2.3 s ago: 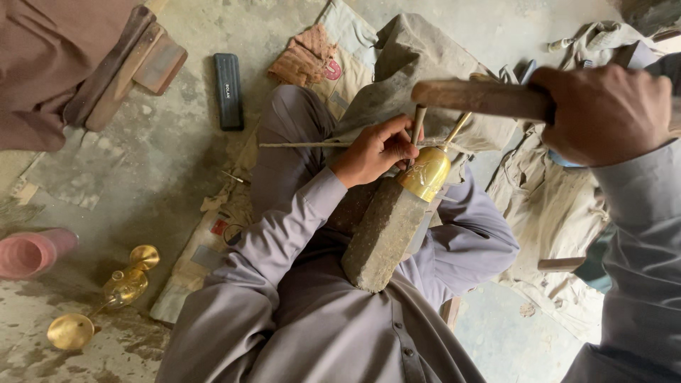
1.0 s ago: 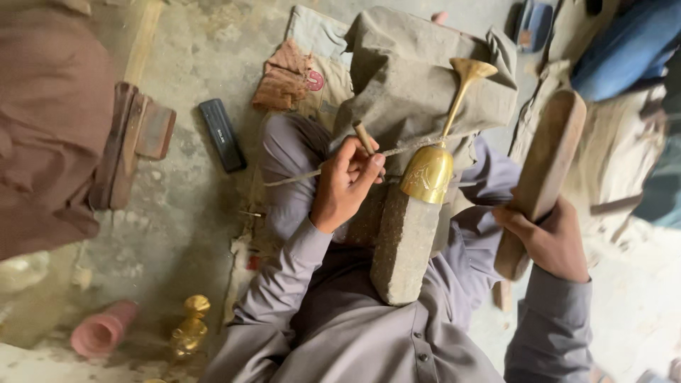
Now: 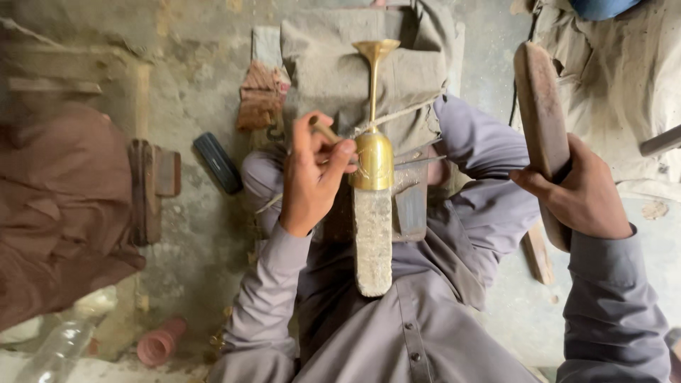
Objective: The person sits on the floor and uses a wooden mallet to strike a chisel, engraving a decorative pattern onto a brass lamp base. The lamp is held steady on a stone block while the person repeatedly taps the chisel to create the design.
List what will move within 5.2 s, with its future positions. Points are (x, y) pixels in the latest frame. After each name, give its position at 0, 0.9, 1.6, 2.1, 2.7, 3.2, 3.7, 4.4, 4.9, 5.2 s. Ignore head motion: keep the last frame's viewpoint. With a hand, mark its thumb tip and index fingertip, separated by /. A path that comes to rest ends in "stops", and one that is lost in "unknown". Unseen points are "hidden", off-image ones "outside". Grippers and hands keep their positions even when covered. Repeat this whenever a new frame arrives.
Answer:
flat wooden mallet stick: (548, 147) (515, 35) (521, 63) (515, 69) (520, 90) (520, 101) (523, 105) (500, 126) (525, 119) (509, 127)
small metal chisel: (334, 140) (388, 82) (392, 86) (387, 87) (394, 92) (397, 92) (400, 98) (401, 107) stops
left hand: (348, 141)/(329, 117) (400, 85)/(391, 49) (404, 94)/(395, 63) (399, 98)/(391, 63) (402, 103)/(396, 79) (401, 106)/(399, 80) (402, 113)/(408, 83) (399, 113)/(410, 94) (398, 123)/(404, 93) (400, 120)/(409, 92)
right hand: (517, 176)/(542, 150) (525, 71)/(521, 10) (532, 82)/(520, 28) (523, 94)/(516, 45) (526, 109)/(520, 61) (514, 127)/(520, 76) (500, 144)/(514, 98) (503, 145)/(518, 96) (513, 145)/(525, 100) (520, 138)/(526, 94)

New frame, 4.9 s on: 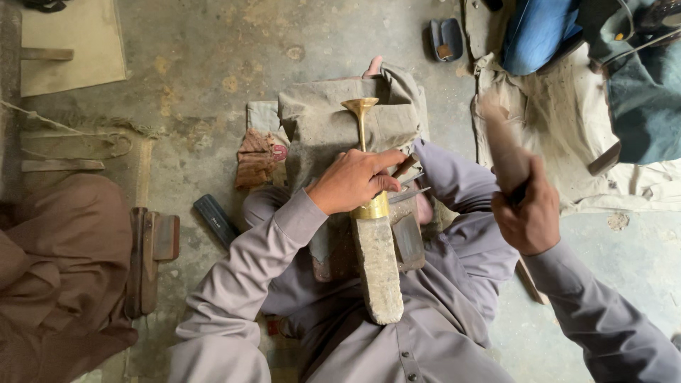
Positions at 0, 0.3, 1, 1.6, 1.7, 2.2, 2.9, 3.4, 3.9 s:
flat wooden mallet stick: (514, 170) (502, 179) (515, 170) (522, 172) (519, 177) (523, 172) (516, 176) (472, 176) (395, 182)
small metal chisel: (399, 172) (402, 174) (400, 178) (397, 181) (397, 182) (392, 181) (386, 184) (362, 190) (306, 224)
left hand: (404, 187)/(403, 160) (405, 184)/(408, 159) (404, 191)/(404, 166) (399, 192)/(401, 171) (397, 194)/(399, 170) (392, 187)/(399, 171) (392, 195)/(392, 164) (371, 188)/(366, 182) (319, 220)/(313, 216)
right hand: (508, 193)/(510, 155) (514, 187)/(510, 150) (506, 194)/(514, 159) (512, 189)/(526, 155) (516, 191)/(519, 158) (517, 185)/(525, 153) (514, 174)/(504, 152) (480, 185)/(466, 154) (377, 220)/(395, 186)

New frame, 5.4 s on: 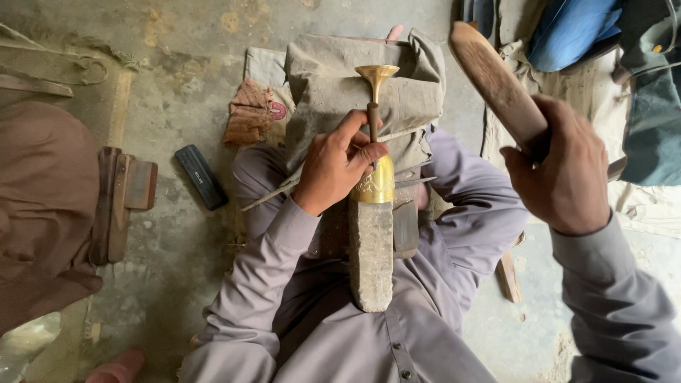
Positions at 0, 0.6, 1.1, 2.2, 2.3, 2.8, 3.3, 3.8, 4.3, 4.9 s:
flat wooden mallet stick: (524, 119) (517, 75) (521, 92) (506, 94) (493, 91) (492, 97) (476, 92) (483, 114) (469, 113) (476, 122)
small metal chisel: (373, 133) (380, 132) (376, 134) (369, 144) (366, 143) (365, 148) (363, 150) (363, 160) stops
left hand: (388, 147)/(378, 126) (393, 147)/(381, 120) (391, 147)/(374, 126) (382, 147)/(368, 138) (383, 149)/(369, 140) (381, 152)/(366, 142) (378, 158)/(365, 148) (376, 162)/(369, 157) (378, 164)/(367, 165) (379, 167)/(369, 168)
right hand: (506, 148)/(531, 100) (522, 103)/(526, 56) (527, 101)/(511, 67) (497, 89)/(490, 66) (501, 95)/(492, 61) (487, 89)/(478, 68) (481, 89)/(472, 72) (470, 109)/(473, 84) (463, 108)/(468, 92) (478, 117)/(471, 98)

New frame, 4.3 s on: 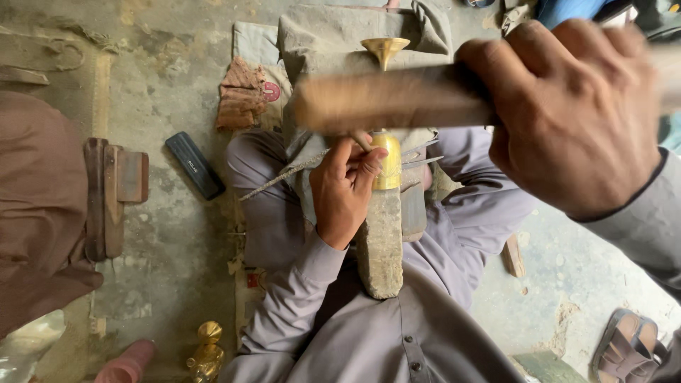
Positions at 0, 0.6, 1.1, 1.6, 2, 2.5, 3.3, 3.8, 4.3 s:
flat wooden mallet stick: (490, 94) (497, 103) (513, 122) (512, 126) (525, 137) (536, 134) (552, 138) (543, 110) (539, 109)
small metal chisel: (367, 148) (371, 151) (372, 158) (374, 157) (376, 163) (386, 155) (394, 143) (393, 147) (399, 145)
left hand: (384, 151)/(373, 152) (386, 154)/(374, 154) (383, 158)/(378, 152) (389, 160)/(379, 155) (393, 163)/(379, 158) (402, 163)/(385, 151) (410, 150)/(390, 138) (409, 150)/(389, 141) (414, 153)/(393, 137)
right hand: (483, 88)/(489, 68) (499, 98)/(492, 75) (501, 113)/(501, 87) (513, 118)/(516, 91) (527, 128)/(528, 110) (547, 123)/(540, 113) (531, 142)/(562, 112) (535, 96)/(545, 85) (531, 108)/(551, 97)

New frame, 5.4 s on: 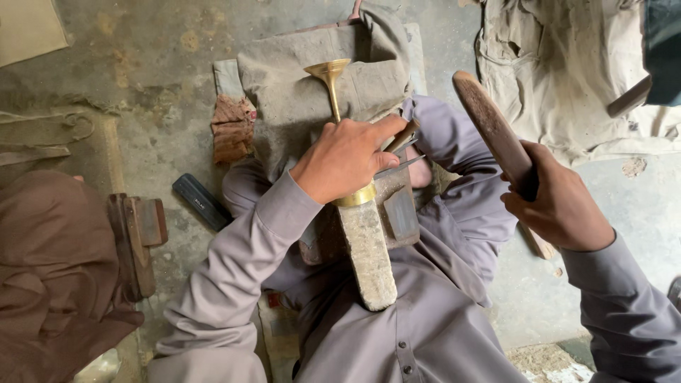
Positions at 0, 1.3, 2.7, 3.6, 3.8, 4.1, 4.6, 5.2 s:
flat wooden mallet stick: (513, 160) (513, 138) (396, 162) (486, 138) (464, 105) (390, 106) (469, 74) (521, 97)
small metal chisel: (398, 141) (390, 144) (315, 166) (316, 174) (319, 174) (326, 183) (340, 159) (365, 150)
left hand: (400, 159)/(400, 123) (390, 164)/(388, 133) (328, 177)/(316, 169) (340, 173)/(321, 168) (341, 176)/(324, 173) (344, 178)/(331, 180) (355, 170)/(342, 157) (377, 171)/(363, 139)
right hand: (504, 195)/(515, 148) (497, 169)/(511, 136) (398, 213)/(380, 166) (474, 160)/(481, 121) (483, 117)/(472, 74) (409, 103)/(376, 45) (483, 86)/(449, 58) (515, 113)/(526, 76)

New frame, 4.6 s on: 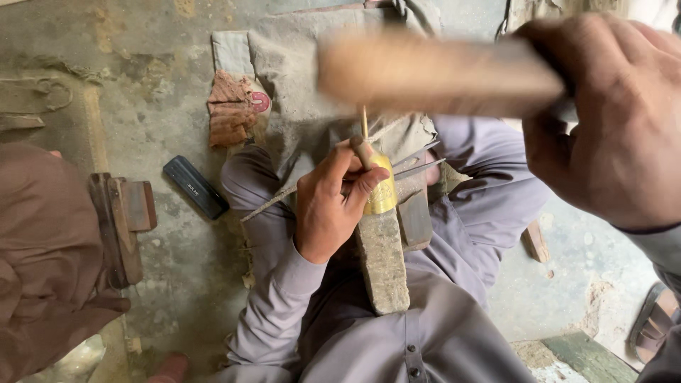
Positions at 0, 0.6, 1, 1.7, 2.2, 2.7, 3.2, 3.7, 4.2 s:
flat wooden mallet stick: (532, 80) (570, 106) (549, 177) (507, 216) (550, 164) (495, 109) (582, 197) (550, 204) (571, 186)
small metal chisel: (366, 157) (394, 150) (420, 161) (429, 182) (387, 152) (365, 154) (406, 161) (422, 179) (421, 167)
left hand: (384, 172)/(367, 155) (406, 173)/(394, 138) (409, 173)/(430, 147) (414, 173)/(434, 169) (398, 173)/(385, 136) (385, 170)/(363, 154) (410, 181)/(414, 140) (399, 177)/(438, 161) (403, 175)/(429, 150)
right hand: (544, 94)/(514, 60) (560, 122)/(580, 84) (527, 189)/(545, 159) (505, 230)/(515, 201) (539, 172)/(561, 152) (517, 103)/(500, 69) (550, 196)/(577, 151) (529, 196)/(547, 176) (530, 204)/(555, 173)

